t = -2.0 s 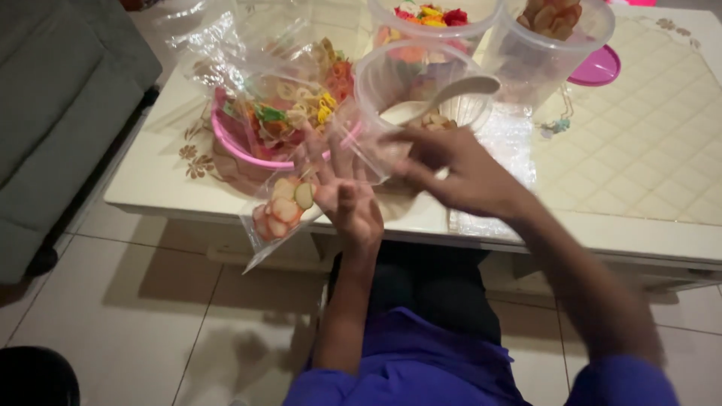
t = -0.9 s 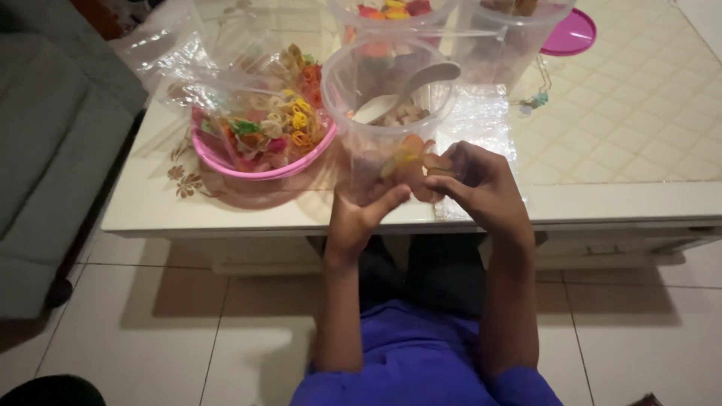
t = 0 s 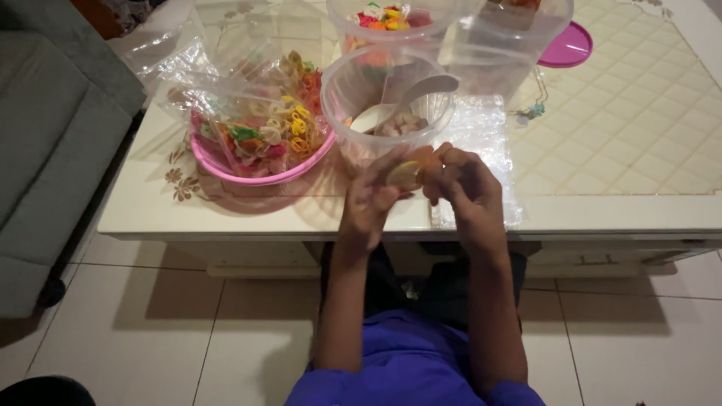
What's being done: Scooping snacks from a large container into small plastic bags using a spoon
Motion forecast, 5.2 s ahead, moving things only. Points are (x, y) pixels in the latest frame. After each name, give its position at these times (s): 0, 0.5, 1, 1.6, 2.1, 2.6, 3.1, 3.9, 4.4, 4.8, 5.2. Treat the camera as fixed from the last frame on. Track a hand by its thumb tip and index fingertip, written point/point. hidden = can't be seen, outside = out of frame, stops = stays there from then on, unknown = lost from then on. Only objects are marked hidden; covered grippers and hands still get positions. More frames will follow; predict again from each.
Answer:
small clear plastic bag with snack chips: (406, 171) (369, 209) (323, 187) (329, 168) (336, 166) (333, 166) (340, 158) (323, 170) (330, 169) stops
white plastic spoon: (398, 105) (398, 105) (395, 110) (392, 92) (399, 100) (424, 84) (393, 96) (394, 102) (422, 86) (424, 86) (427, 81)
left hand: (397, 186)/(401, 141) (298, 234)/(313, 161) (351, 176)/(311, 151) (354, 163)/(297, 130) (372, 167)/(297, 127) (363, 158)/(301, 127) (383, 161)/(299, 130) (359, 161)/(275, 134) (363, 159)/(283, 131) (364, 158)/(285, 132) (368, 163)/(292, 131)
right hand: (440, 175)/(442, 161) (405, 212)/(394, 204) (431, 106)/(428, 78) (421, 65)/(438, 81) (438, 69)/(440, 89) (479, 62)/(488, 87) (454, 94)/(503, 130) (445, 70)/(453, 91) (471, 73)/(488, 92) (474, 73)/(493, 94) (482, 68)/(493, 90)

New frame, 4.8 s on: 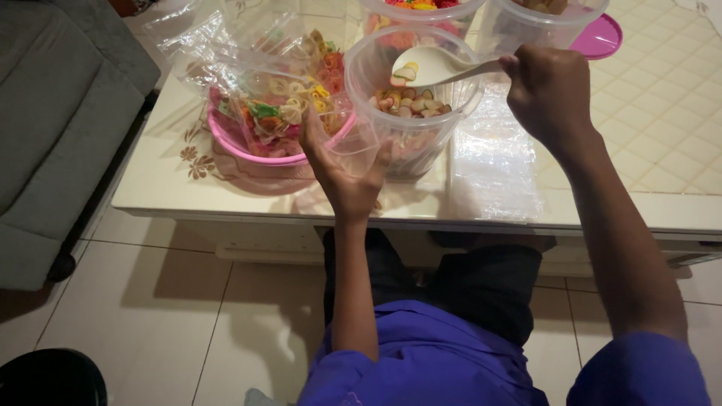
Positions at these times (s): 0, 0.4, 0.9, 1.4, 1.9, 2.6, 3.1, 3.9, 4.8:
white plastic spoon: (453, 70) (458, 64) (428, 74) (419, 96) (433, 78) (446, 74) (443, 71) (438, 79) (447, 77)
right hand: (504, 60)/(523, 82) (513, 54)/(524, 77) (483, 71)/(489, 76) (449, 83)/(433, 78) (481, 55)/(490, 79) (495, 53)/(500, 70) (493, 52)/(494, 66) (474, 67)/(461, 72) (497, 64)/(510, 91)

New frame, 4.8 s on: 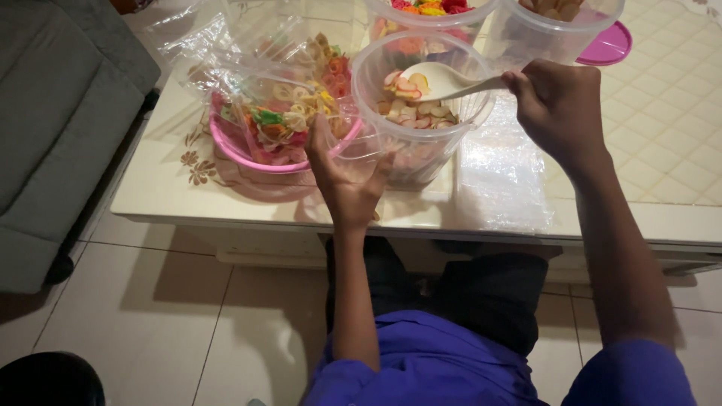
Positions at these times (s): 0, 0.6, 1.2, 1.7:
white plastic spoon: (456, 86) (459, 82) (460, 80) (427, 86)
right hand: (508, 73)/(520, 101) (510, 72)/(519, 94) (521, 70)/(525, 94) (483, 95)/(497, 100)

